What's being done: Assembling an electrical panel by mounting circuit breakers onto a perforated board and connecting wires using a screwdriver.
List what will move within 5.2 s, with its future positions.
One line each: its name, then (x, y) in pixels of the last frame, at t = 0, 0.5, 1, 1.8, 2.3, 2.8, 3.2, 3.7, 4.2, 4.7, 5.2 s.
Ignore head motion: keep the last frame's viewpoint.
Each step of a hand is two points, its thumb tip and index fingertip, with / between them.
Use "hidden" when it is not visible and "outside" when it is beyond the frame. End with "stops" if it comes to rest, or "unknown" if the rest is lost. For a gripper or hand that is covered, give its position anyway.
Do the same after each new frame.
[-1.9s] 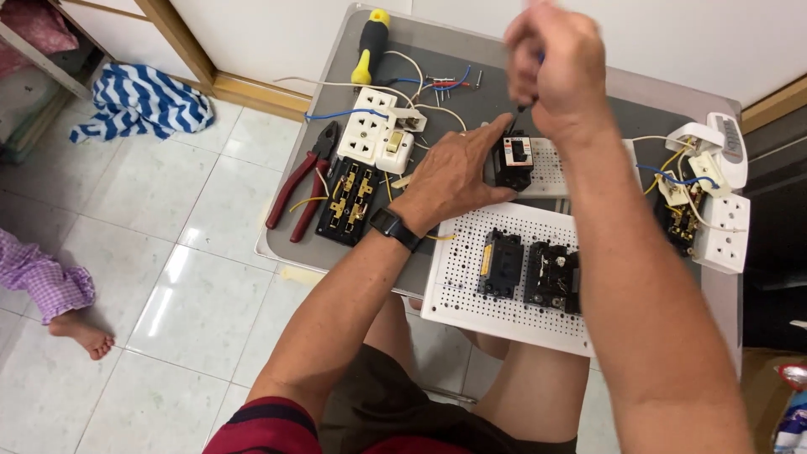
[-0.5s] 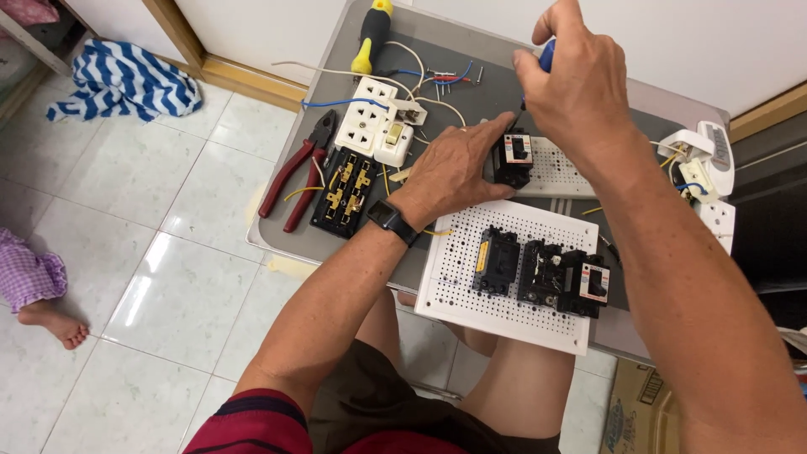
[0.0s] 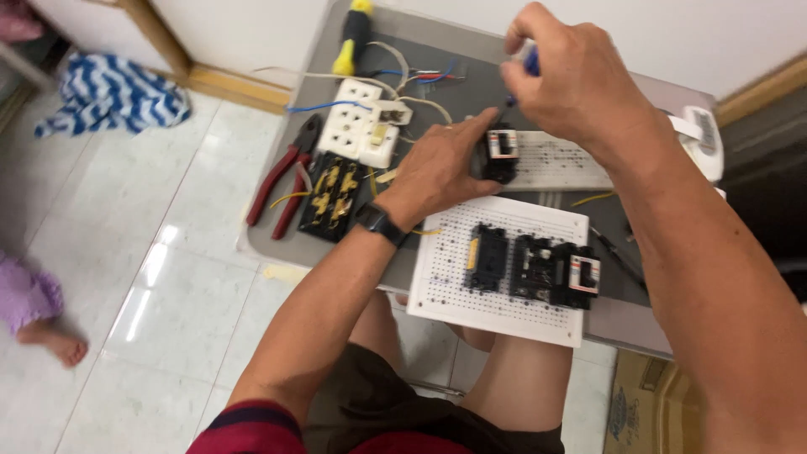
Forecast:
left hand: (497, 187)/(497, 110) (493, 190)/(493, 114) (491, 190)/(490, 112) (494, 191)/(492, 113) (496, 190)/(492, 108) (492, 187)/(491, 131) (496, 190)/(492, 109) (495, 189)/(494, 110) (494, 190)/(490, 108) (497, 189)/(495, 104) (496, 189)/(499, 103)
right hand: (513, 69)/(520, 49) (464, 30)/(439, 46) outside/(516, 8) (508, 81)/(517, 67) (535, 93)/(517, 77) (450, 121)/(496, 109) (500, 70)/(513, 50) (500, 61)/(496, 54) (509, 28)/(528, 5) (519, 70)/(524, 39) (522, 55)/(543, 50)

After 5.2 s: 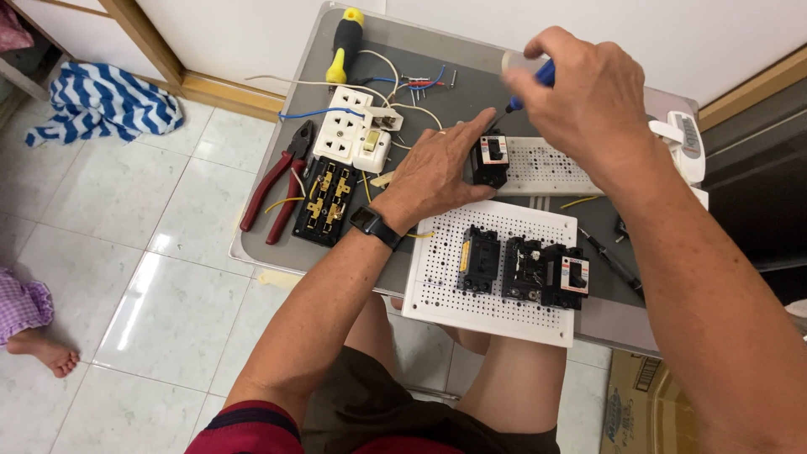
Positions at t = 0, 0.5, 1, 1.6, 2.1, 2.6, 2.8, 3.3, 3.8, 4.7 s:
blue-handled screwdriver: (531, 88) (535, 91) (530, 94) (521, 83) (524, 90) (527, 88) (529, 85) (589, 128) (562, 160) (528, 127)
left hand: (490, 195)/(492, 111) (492, 194)/(497, 108) (491, 193)/(495, 106) (494, 193)/(495, 108) (494, 194)/(495, 108) (491, 193)/(499, 109) (492, 193)/(499, 107) (491, 193)/(498, 109) (490, 194)/(502, 113) (489, 191)/(497, 147)
right hand: (514, 65)/(533, 60) (536, 90)/(518, 37) (516, 68)/(526, 77) (502, 83)/(515, 40) (519, 74)/(517, 44) (513, 71)/(519, 45) (521, 89)/(514, 37) (582, 114)/(583, 78) (545, 148)/(556, 124) (499, 110)/(482, 100)

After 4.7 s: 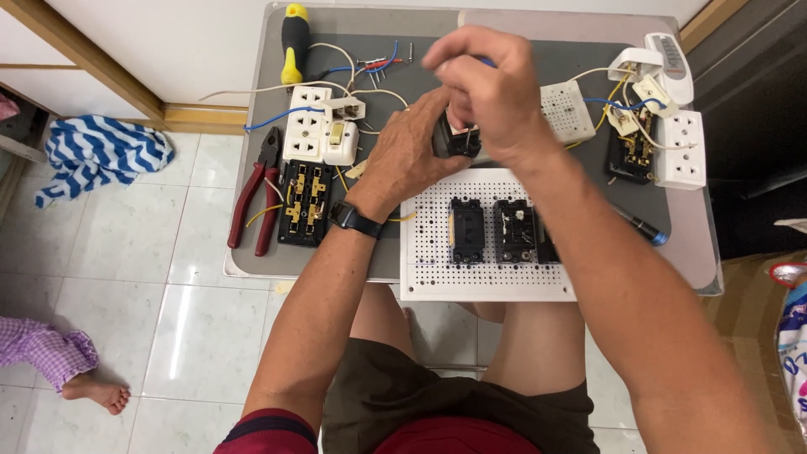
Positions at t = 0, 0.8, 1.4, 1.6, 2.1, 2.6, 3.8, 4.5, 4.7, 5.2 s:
blue-handled screwdriver: (479, 86) (470, 76) (501, 91) (492, 95) (491, 98) (478, 90) (481, 98) (484, 99) (488, 108) (486, 110)
left hand: (462, 160)/(461, 114) (482, 153)/(469, 93) (471, 161)/(458, 81) (471, 162)/(459, 81) (469, 165)/(456, 80) (469, 163)/(456, 80) (464, 165)/(463, 92) (469, 164)/(456, 83) stops
right hand: (445, 75)/(427, 69) (455, 36)/(471, 30) (481, 67)/(516, 62) (474, 85)/(477, 60) (485, 103)/(469, 82) (470, 98)/(467, 84) (458, 25)/(447, 81) (486, 14)/(476, 81) (519, 5)/(484, 38) (465, 32)/(450, 66)

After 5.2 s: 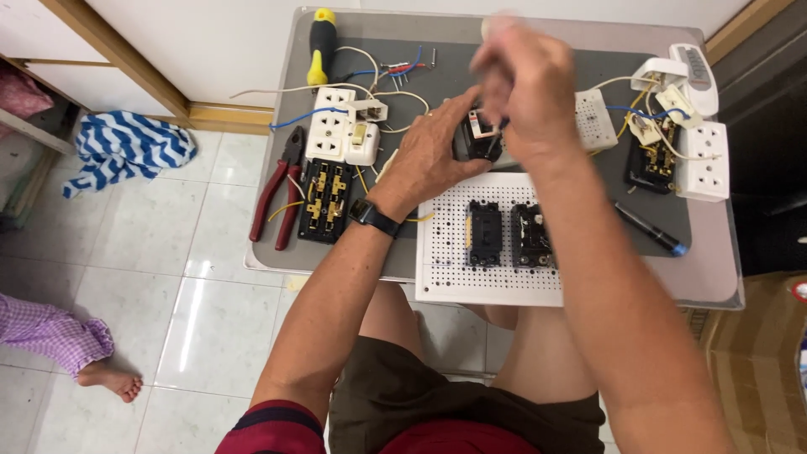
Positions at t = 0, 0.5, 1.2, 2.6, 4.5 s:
blue-handled screwdriver: (508, 111) (509, 94) (500, 113) (523, 100) (606, 149)
black circuit breaker with white label: (482, 134) (481, 134) (481, 131) (482, 130) (450, 214)
left hand: (487, 165)/(479, 89) (486, 166)/(480, 92) (486, 167)/(477, 92) (486, 164)/(478, 89) (460, 259)/(449, 172)
right hand: (492, 34)/(475, 67) (488, 24)/(468, 74) (523, 5)/(488, 38) (493, 95)/(517, 83) (677, 129)/(668, 175)

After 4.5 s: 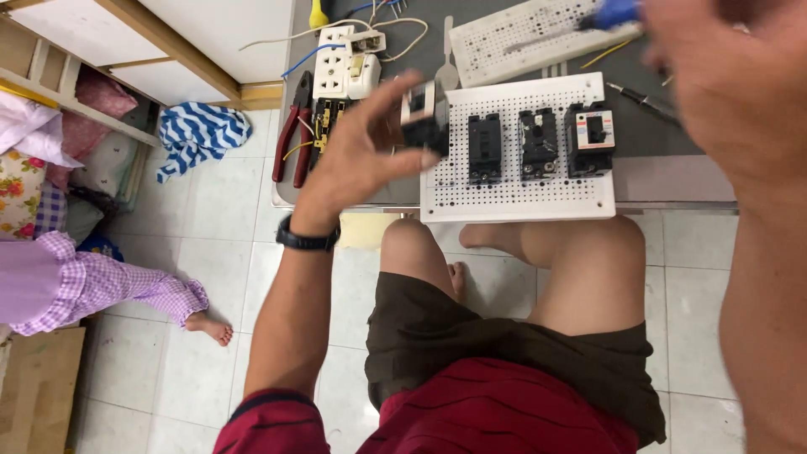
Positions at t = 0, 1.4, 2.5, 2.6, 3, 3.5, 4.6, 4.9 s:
blue-handled screwdriver: (598, 18) (561, 265) (529, 267) (530, 266) (527, 260) (549, 269) (496, 83) (461, 71)
black circuit breaker with white label: (424, 116) (439, 131) (457, 152) (458, 152) (454, 157) (452, 152) (444, 147) (444, 147)
left hand: (436, 159)/(421, 74) (441, 156)/(433, 103) (465, 189)/(454, 120) (465, 191)/(454, 120) (459, 198)/(452, 125) (456, 193)/(444, 118) (445, 183)/(431, 109) (444, 182)/(432, 109)
right hand: outside/(675, 32) (573, 246)/(556, 238) (545, 262)/(526, 261) (547, 260)/(527, 259) (545, 260)/(534, 256) (577, 271)/(576, 252) (505, 76)/(505, 35) (462, 65)/(452, 35)

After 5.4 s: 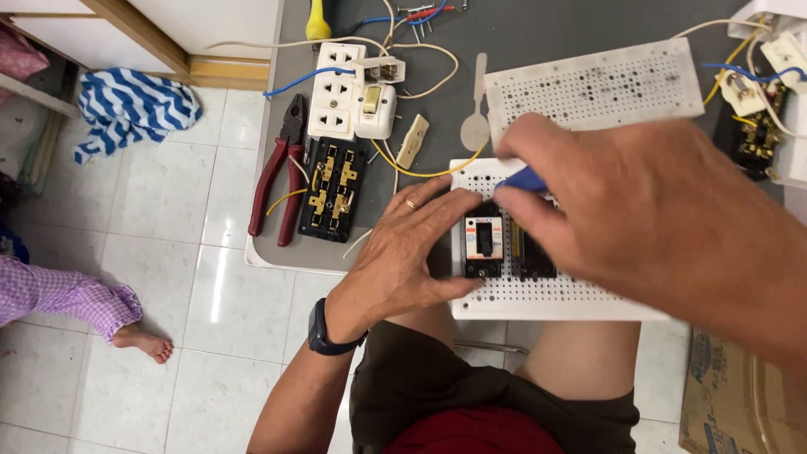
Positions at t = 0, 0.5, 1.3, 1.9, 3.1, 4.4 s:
blue-handled screwdriver: (521, 184) (536, 175) (523, 167) (527, 180) (518, 180) (497, 168)
left hand: (478, 284)/(477, 199) (477, 290)/(478, 204) (489, 280)/(485, 190) (478, 290)/(480, 205) (485, 294)/(480, 209) (491, 297)/(482, 208)
right hand: (506, 197)/(530, 159) (492, 193)/(573, 167) (386, 115)/(432, 93) (503, 181)/(552, 144) (521, 169)/(562, 181) (586, 166)/(567, 166)

